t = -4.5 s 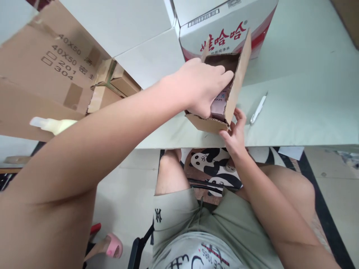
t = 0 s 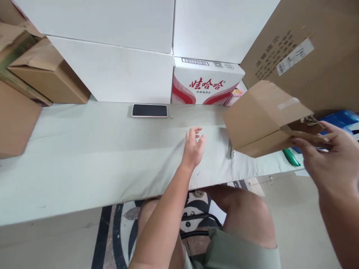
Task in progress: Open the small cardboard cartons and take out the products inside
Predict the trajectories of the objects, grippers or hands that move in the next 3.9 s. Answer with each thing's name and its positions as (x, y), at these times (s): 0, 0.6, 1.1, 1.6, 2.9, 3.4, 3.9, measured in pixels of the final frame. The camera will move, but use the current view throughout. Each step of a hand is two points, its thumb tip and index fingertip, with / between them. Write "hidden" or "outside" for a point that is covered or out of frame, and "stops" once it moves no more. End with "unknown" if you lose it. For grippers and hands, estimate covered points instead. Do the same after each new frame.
small brown cardboard carton: (269, 120) (251, 101) (240, 89) (240, 95) stops
small brown cardboard carton: (16, 123) (16, 123) (16, 123) (16, 123) (115, 121) (180, 163) (198, 156)
left hand: (204, 135)/(202, 131) (203, 133)/(201, 131) (197, 129)/(196, 128) (179, 132)/(180, 128) (107, 154)/(99, 175) (153, 136)/(145, 127) (180, 131)/(173, 126)
right hand: (292, 138)/(305, 143) (267, 113)/(276, 113) (247, 93)/(256, 84) (220, 96)/(227, 76) (130, 133)/(109, 118) unknown

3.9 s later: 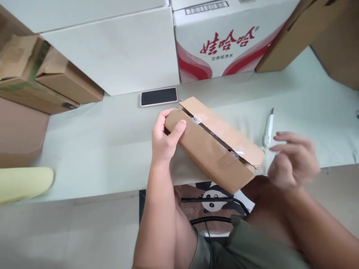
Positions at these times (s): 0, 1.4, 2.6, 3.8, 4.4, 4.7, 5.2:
small brown cardboard carton: (214, 146) (243, 153) (239, 147) (217, 140) (215, 143) (218, 142) (220, 138)
white Super Meal box: hidden hidden (245, 138) (229, 145) (238, 152) (250, 153) (252, 145)
white utility knife: (269, 129) (313, 179) (341, 121) (263, 121) stops
left hand: (185, 119)/(178, 112) (221, 124)/(210, 120) (214, 122)/(198, 114) (182, 141)/(180, 140) (226, 123)/(207, 139) (241, 120)/(222, 141) (244, 123)/(230, 114)
right hand: (264, 149)/(254, 146) (316, 194)/(287, 183) (298, 127)/(293, 122) unknown

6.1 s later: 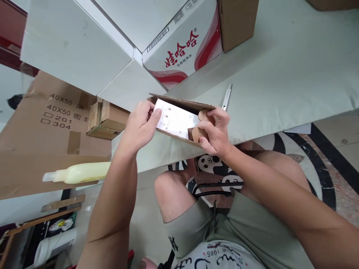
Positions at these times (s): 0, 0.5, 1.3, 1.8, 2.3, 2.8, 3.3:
small brown cardboard carton: (182, 122) (176, 128) (180, 129) (178, 129) (173, 123) (167, 139) (168, 143)
white Super Meal box: (177, 121) (172, 127) (174, 129) (172, 129) (160, 125) (159, 145) (158, 138)
left hand: (159, 108)/(155, 116) (157, 114)/(153, 119) (157, 143)/(164, 116) (156, 143)/(162, 117) (146, 141)/(143, 116) (143, 159)/(145, 139) (148, 154)/(146, 134)
right hand: (198, 139)/(194, 128) (197, 139)/(191, 132) (198, 139)/(193, 129) (198, 139)/(194, 129) (193, 153)/(195, 106) (193, 159)/(186, 115) (193, 162)/(188, 116)

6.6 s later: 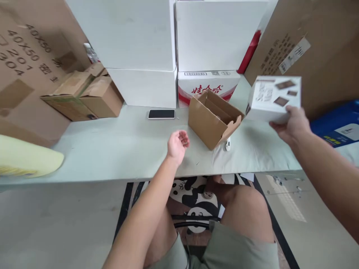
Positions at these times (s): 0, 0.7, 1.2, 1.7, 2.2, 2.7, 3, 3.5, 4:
small brown cardboard carton: (213, 120) (213, 120) (213, 120) (253, 95) (258, 99) (241, 86) (242, 92) stops
white Super Meal box: (275, 99) (240, 94) (225, 91) (225, 91) (225, 91) hidden hidden hidden hidden
left hand: (179, 129)/(184, 132) (184, 123)/(188, 127) (181, 131)/(186, 132) (176, 129)/(180, 131) (183, 128)/(187, 131) (181, 125)/(186, 129) (177, 128)/(181, 131) (132, 135)/(134, 137) (113, 139)/(116, 141)
right hand: (283, 110)/(284, 104) (242, 100)/(246, 96) (230, 134)/(227, 126) (268, 109)/(281, 111) (264, 109)/(269, 110) (244, 95)/(250, 81) (235, 105)/(235, 93) (129, 115)/(126, 109) (112, 110)/(109, 102)

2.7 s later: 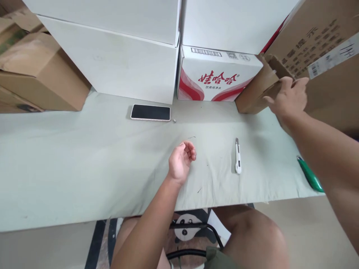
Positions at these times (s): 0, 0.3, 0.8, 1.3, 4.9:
small brown cardboard carton: (261, 88) (259, 99) stops
small brown cardboard carton: (48, 73) (48, 73) (48, 73) (59, 81) (212, 183)
left hand: (184, 145)/(190, 150) (178, 151)/(184, 155) (98, 164)/(101, 170) (56, 171)/(62, 178) (179, 170)/(177, 168)
right hand: (264, 102)/(277, 83) (255, 116)/(258, 99) (97, 117)/(90, 104) (63, 101)/(57, 86) (239, 164)/(237, 158)

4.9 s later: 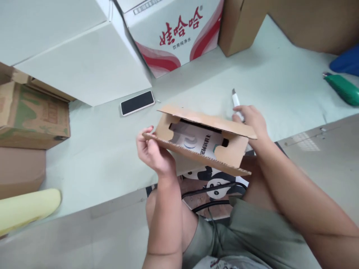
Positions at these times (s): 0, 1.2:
white utility knife: (237, 105) (244, 97)
small brown cardboard carton: (201, 142) (217, 141)
white lint remover box: (196, 141) (210, 144)
left hand: (149, 139)/(154, 138) (149, 146)/(152, 131)

